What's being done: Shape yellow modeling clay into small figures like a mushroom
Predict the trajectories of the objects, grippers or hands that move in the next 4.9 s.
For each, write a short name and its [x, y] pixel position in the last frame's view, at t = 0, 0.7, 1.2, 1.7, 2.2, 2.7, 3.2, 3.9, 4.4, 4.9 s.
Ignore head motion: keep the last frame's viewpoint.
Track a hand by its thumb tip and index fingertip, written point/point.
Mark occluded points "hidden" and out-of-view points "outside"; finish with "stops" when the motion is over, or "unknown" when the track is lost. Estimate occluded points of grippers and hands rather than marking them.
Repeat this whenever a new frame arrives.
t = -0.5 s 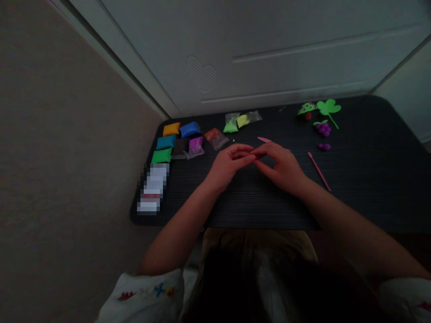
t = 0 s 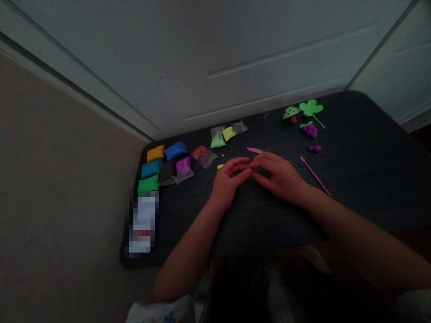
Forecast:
small reddish-brown clay piece: [251, 168] [246, 172] [247, 171] [244, 172] [247, 174] [247, 171] [256, 196] [250, 210] [253, 204] [250, 206]
left hand: [252, 172]/[248, 160] [243, 170]/[245, 159] [237, 171]/[232, 157] [242, 177]/[238, 164] [238, 173]/[233, 159] [238, 169]/[237, 157] [213, 156]/[220, 156] stops
right hand: [253, 174]/[247, 171] [252, 178]/[246, 174] [256, 181]/[244, 173] [256, 182]/[244, 179] [254, 184]/[245, 176] [250, 178]/[247, 173] [258, 204]/[260, 194] [252, 213]/[255, 209] [262, 219]/[255, 202] [261, 230]/[250, 205]

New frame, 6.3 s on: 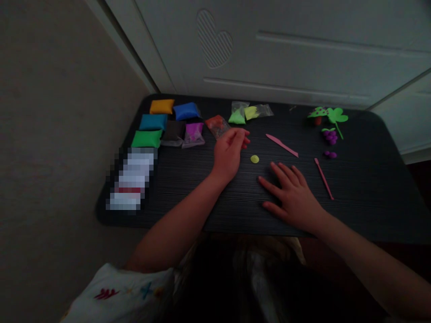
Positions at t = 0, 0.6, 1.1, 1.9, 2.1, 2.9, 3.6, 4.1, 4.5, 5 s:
small reddish-brown clay piece: [260, 179] [255, 185] [254, 186] [257, 178] [249, 191] [251, 186] [254, 180] [250, 188] [252, 181] [257, 181]
right hand: [263, 207]/[258, 183] [261, 213]/[253, 187] [264, 208]/[254, 184] [260, 208]/[254, 183] [259, 212]/[251, 186] [259, 210]/[251, 185] [260, 207]/[253, 182] [260, 208]/[251, 183] [259, 205]/[252, 181] [262, 189]/[265, 178]

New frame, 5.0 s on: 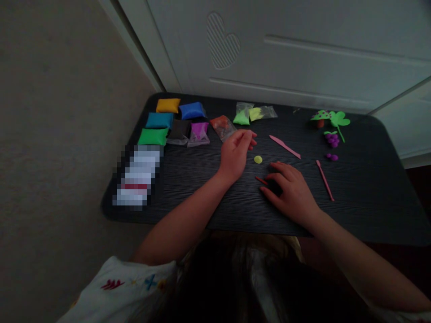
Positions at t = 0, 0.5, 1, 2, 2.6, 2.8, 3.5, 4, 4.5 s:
yellow clay mushroom cap: [258, 160] [258, 160] [258, 160] [258, 160] [262, 158] [272, 154] [264, 142] [268, 142] [272, 145]
small reddish-brown clay piece: [260, 180] [277, 179] [276, 175] [270, 179] [285, 170] [284, 171] [285, 160] [274, 146] [274, 148]
left hand: [251, 131]/[258, 137] [252, 131]/[259, 137] [252, 131]/[258, 138] [261, 153]/[262, 152] [264, 161]/[266, 160] [269, 155]/[271, 152] [258, 140]/[260, 141] [263, 142]/[264, 140] [267, 145]/[269, 143]
right hand: [264, 188]/[267, 178] [278, 187]/[284, 182] [275, 196]/[275, 174] [272, 198]/[273, 175] [285, 180]/[287, 170] [288, 172]/[287, 170] [285, 164]/[283, 165] [277, 151]/[278, 148] [276, 152]/[275, 148]

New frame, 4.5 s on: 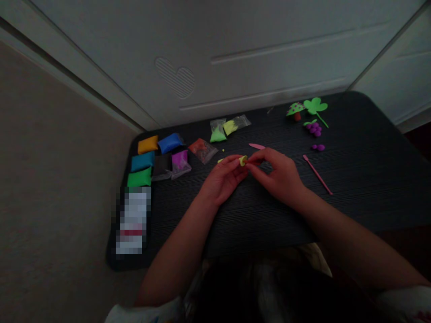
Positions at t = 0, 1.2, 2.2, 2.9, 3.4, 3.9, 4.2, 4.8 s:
yellow clay mushroom cap: [243, 161] [242, 159] [247, 172] stops
left hand: [239, 161]/[241, 158] [241, 163]/[238, 157] [252, 176]/[254, 169] [243, 165]/[241, 158] [242, 163]/[239, 159] [244, 164]/[240, 161] [242, 163]/[240, 161] [247, 169]/[243, 160]
right hand: [250, 166]/[248, 162] [248, 167]/[249, 161] [255, 161]/[251, 153] [250, 170]/[246, 165] [248, 171]/[246, 166] [248, 171]/[248, 164] stops

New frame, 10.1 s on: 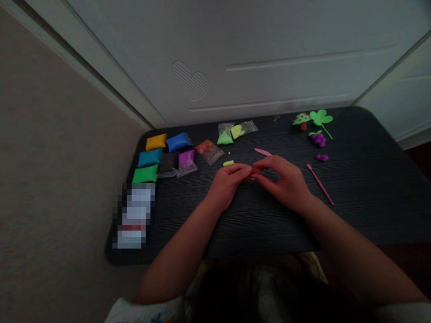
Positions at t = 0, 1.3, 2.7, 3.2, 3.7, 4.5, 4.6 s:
small reddish-brown clay piece: [253, 170] [254, 168] [256, 167] [242, 182] [236, 136] [215, 148] [224, 136]
left hand: [253, 169]/[255, 170] [251, 168]/[253, 168] [254, 171]/[254, 165] [218, 151]/[249, 149] [187, 87]/[235, 45] [167, 56]/[243, 17] [169, 55]/[248, 20]
right hand: [256, 176]/[253, 170] [258, 173]/[255, 170] [259, 174]/[256, 157] [246, 184]/[245, 181] [259, 172]/[239, 127] [264, 225]/[222, 150] [264, 219]/[226, 139]

